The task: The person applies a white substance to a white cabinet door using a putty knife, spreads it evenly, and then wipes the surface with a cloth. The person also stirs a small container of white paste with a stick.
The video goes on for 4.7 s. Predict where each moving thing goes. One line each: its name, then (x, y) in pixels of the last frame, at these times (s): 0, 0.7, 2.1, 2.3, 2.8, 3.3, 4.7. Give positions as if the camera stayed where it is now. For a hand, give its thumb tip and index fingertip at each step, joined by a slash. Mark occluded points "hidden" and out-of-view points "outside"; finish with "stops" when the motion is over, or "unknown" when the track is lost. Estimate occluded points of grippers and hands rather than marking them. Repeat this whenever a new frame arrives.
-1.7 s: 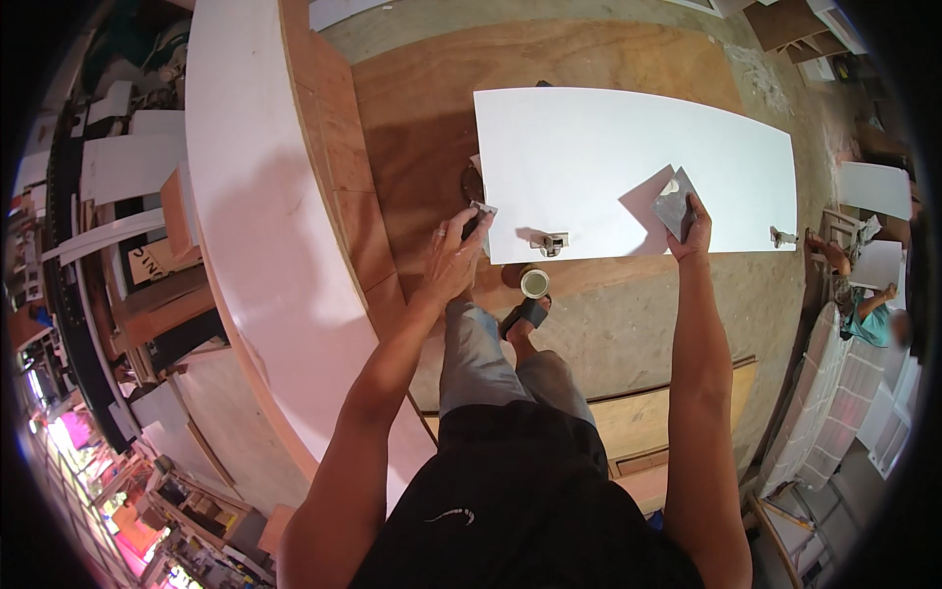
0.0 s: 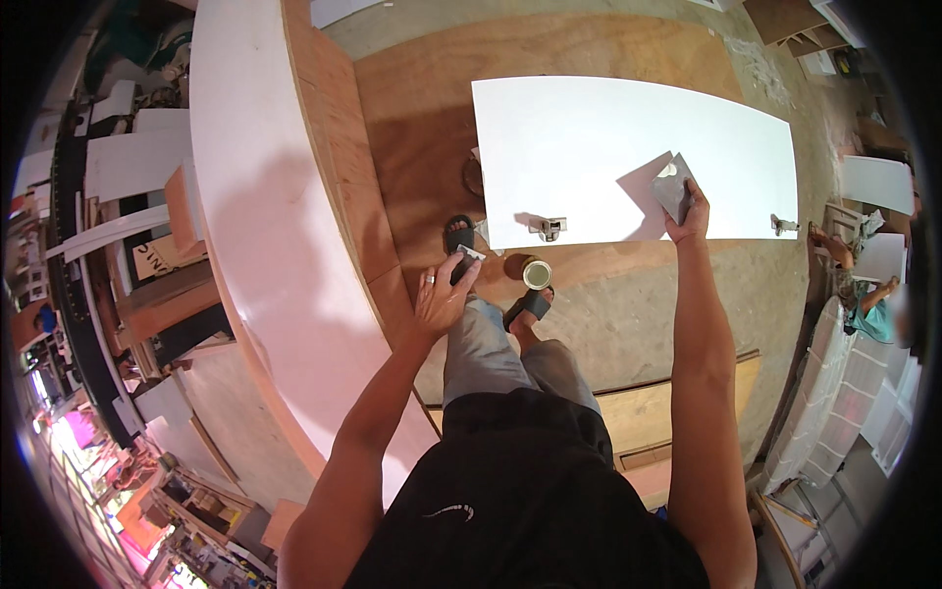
small black-handled putty knife: (465, 264) (537, 315) (491, 203) (488, 178) (474, 177) (540, 384) (558, 528)
wide metal scraper: (673, 187) (589, 319) (647, 311) (645, 310) (606, 306) (612, 401) (631, 503)
left hand: (463, 285)/(479, 260) (537, 350)/(561, 324) (496, 228)/(502, 200) (493, 197)/(500, 171) (464, 189)/(471, 158) (553, 383)/(541, 358) (562, 532)/(557, 515)
right hand: (688, 180)/(679, 173) (606, 285)/(580, 279) (666, 290)/(655, 286) (667, 289)/(655, 287) (634, 285)/(606, 266) (639, 375)/(610, 346) (654, 496)/(649, 484)

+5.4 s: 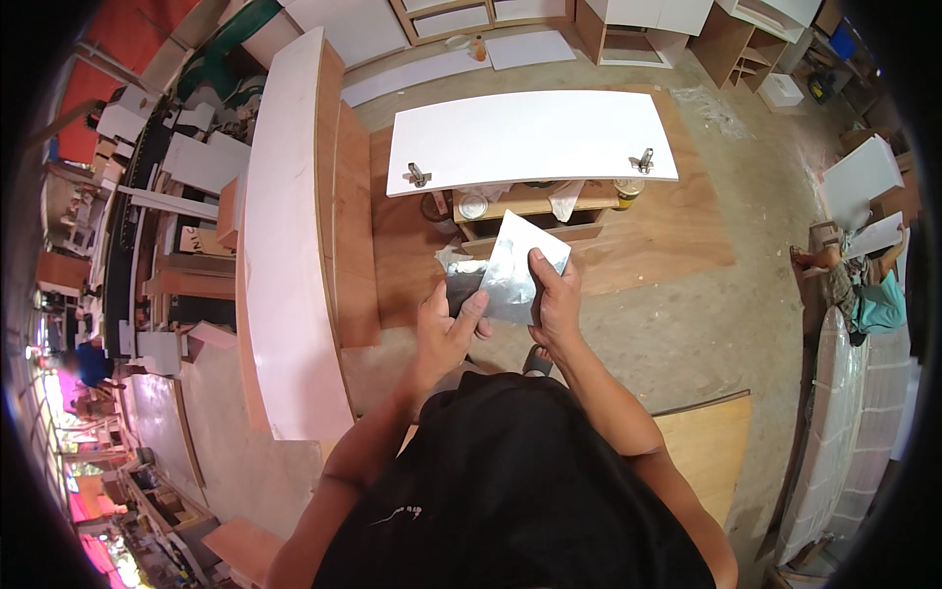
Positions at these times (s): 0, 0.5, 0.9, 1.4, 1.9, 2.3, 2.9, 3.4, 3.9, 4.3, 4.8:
small black-handled putty knife: (465, 284) (436, 285) (442, 307) (445, 319) (469, 290) (468, 302) (466, 302) (465, 327) (453, 308) (474, 311) (483, 322)
wide metal scraper: (523, 268) (483, 267) (461, 287) (490, 306) (485, 294) (504, 356) (503, 358) (478, 334) (496, 308) (498, 331) (514, 307)
left hand: (483, 292)/(480, 282) (452, 299)/(452, 293) (433, 313)/(422, 314) (445, 324)/(447, 317) (469, 299)/(472, 290) (469, 300)/(467, 300) (465, 302)/(461, 302) (463, 323)/(461, 323) (453, 304)/(449, 308) (477, 308)/(471, 312) (480, 322)/(477, 324)
right hand: (536, 251)/(530, 244) (490, 249)/(486, 239) (468, 270)/(463, 266) (496, 295)/(496, 293) (486, 286)/(485, 285) (505, 348)/(503, 346) (507, 350)/(507, 349) (482, 323)/(477, 327) (495, 303)/(487, 305) (492, 322)/(483, 323) (524, 300)/(525, 302)

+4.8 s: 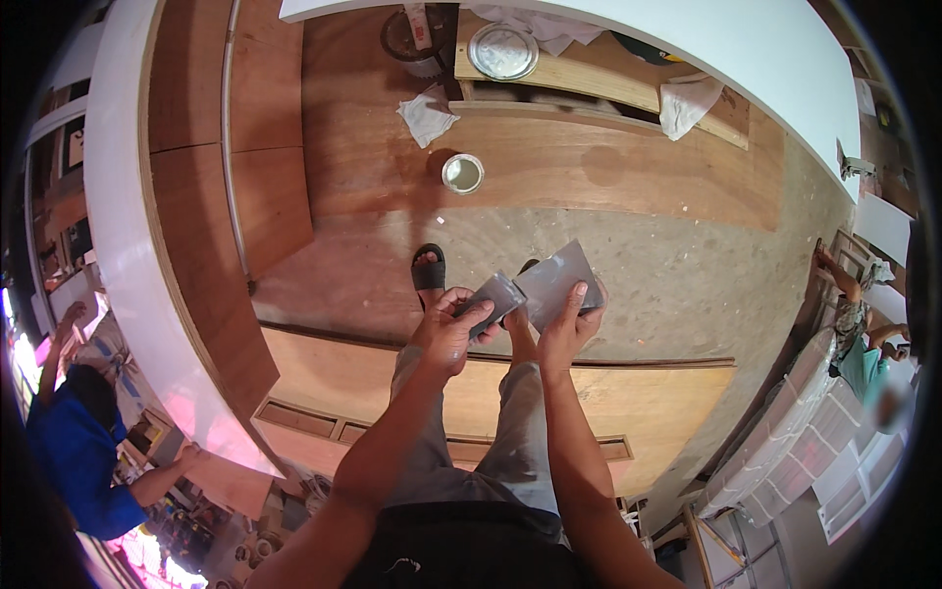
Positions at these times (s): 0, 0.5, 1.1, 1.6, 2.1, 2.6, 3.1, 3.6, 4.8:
small black-handled putty knife: (492, 300) (505, 277) (491, 306) (504, 314) (500, 293) (506, 304) (514, 315) (523, 306) (550, 287)
wide metal scraper: (558, 286) (520, 321) (543, 309) (544, 303) (558, 301) (558, 295) (556, 299) (587, 289) (556, 295)
left hand: (487, 302)/(479, 301) (503, 279)/(497, 274) (505, 315)/(505, 303) (516, 322)/(497, 318) (498, 290)/(494, 294) (521, 306)/(520, 303) (520, 323)/(500, 319) (526, 301)/(524, 302) (543, 231)/(519, 202)
right hand: (582, 286)/(577, 277) (531, 305)/(530, 294) (567, 295)/(561, 292) (563, 287)/(559, 280) (592, 291)/(584, 288) (583, 274)/(574, 282) (580, 282)/(572, 283) (606, 288)/(603, 278) (558, 292)/(567, 283)

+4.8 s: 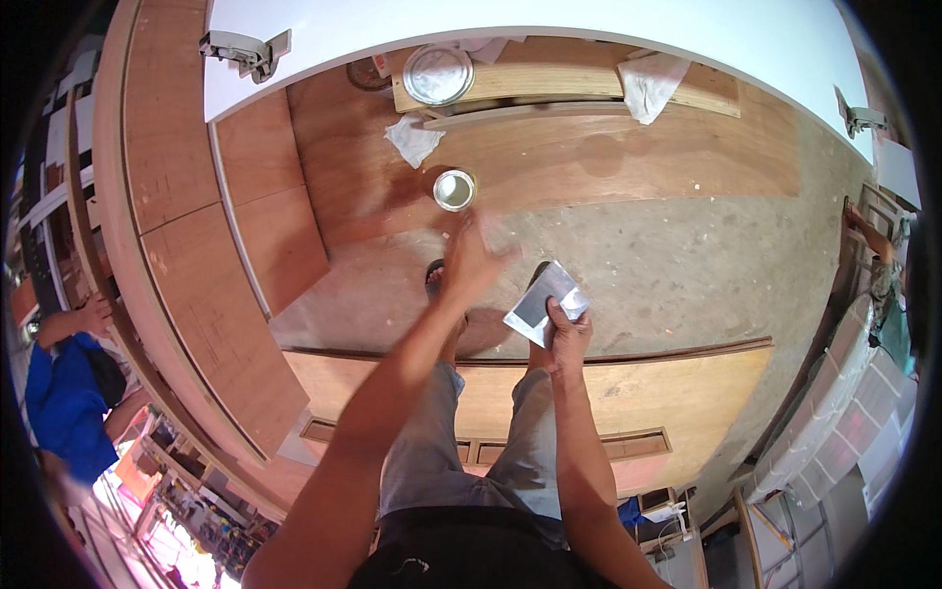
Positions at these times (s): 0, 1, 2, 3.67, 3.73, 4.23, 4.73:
small black-handled putty knife: (542, 299) (516, 369) (458, 194) hidden hidden hidden hidden
wide metal scraper: (549, 306) (512, 375) (457, 199) hidden hidden hidden hidden
round metal can lid: (437, 74) (447, 189) (442, 192) hidden hidden hidden hidden
white wiping cloth: (651, 84) (651, 84) (651, 84) (508, 260) (474, 256) (484, 184) (467, 213)
left hand: (519, 247)/(491, 221) (462, 209)/(445, 197) (497, 362)/(489, 349) (492, 481)/(552, 411) (526, 547)/(565, 430) (546, 414)/(390, 104) (390, 225)/(424, 174)
right hand: (550, 303)/(560, 291) (514, 365)/(522, 356) (451, 200)/(469, 182) unknown

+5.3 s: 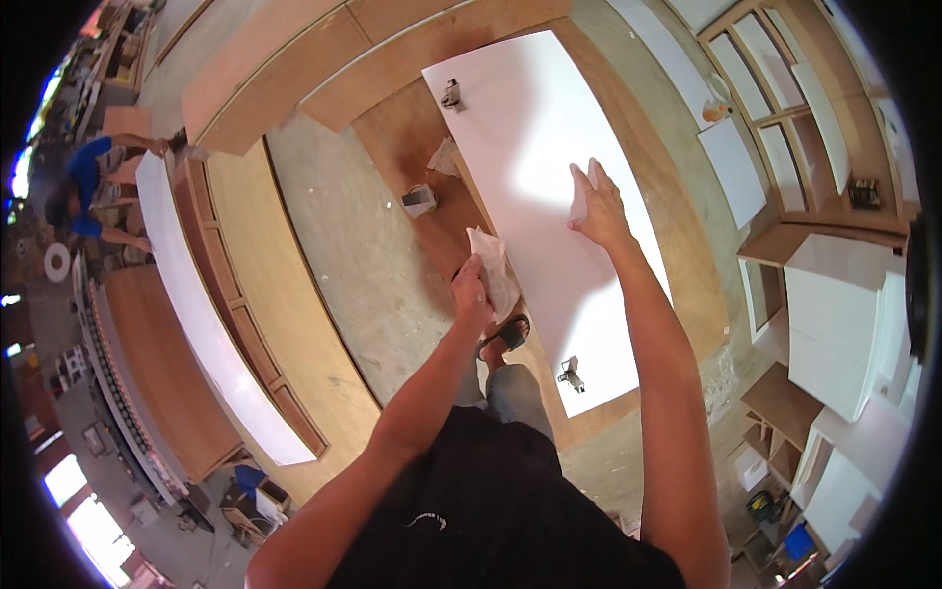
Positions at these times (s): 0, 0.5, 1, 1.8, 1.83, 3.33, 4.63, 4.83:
white wiping cloth: (493, 271) (502, 197) (498, 189) (490, 177) (494, 190) (441, 108) (484, 198) (453, 142)
left hand: (474, 256)/(483, 250) (475, 166)/(467, 175) (474, 172)/(464, 180) (478, 189)/(469, 195) (484, 198)/(474, 204) (428, 82)/(424, 90) (457, 144)/(450, 153) (438, 113)/(431, 123)

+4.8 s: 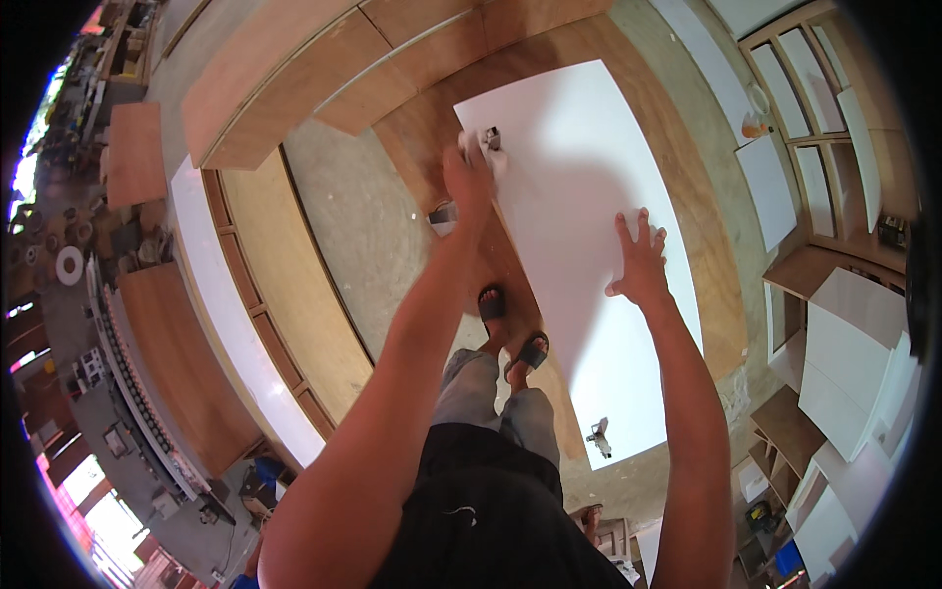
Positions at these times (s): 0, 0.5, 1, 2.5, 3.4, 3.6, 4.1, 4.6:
white wiping cloth: (487, 159) (512, 229) (517, 263) (572, 360) (483, 466) (514, 448) (568, 368) (563, 353)
left hand: (478, 152)/(469, 160) (506, 225)/(495, 226) (520, 261)/(509, 264) (565, 371)/(560, 373) (469, 487)/(464, 459) (505, 450)/(498, 429) (569, 379)/(563, 376) (561, 367)/(557, 367)
right hand: (613, 296)/(619, 216) (614, 293)/(619, 217) (612, 280)/(615, 207) (611, 272)/(619, 201) stops

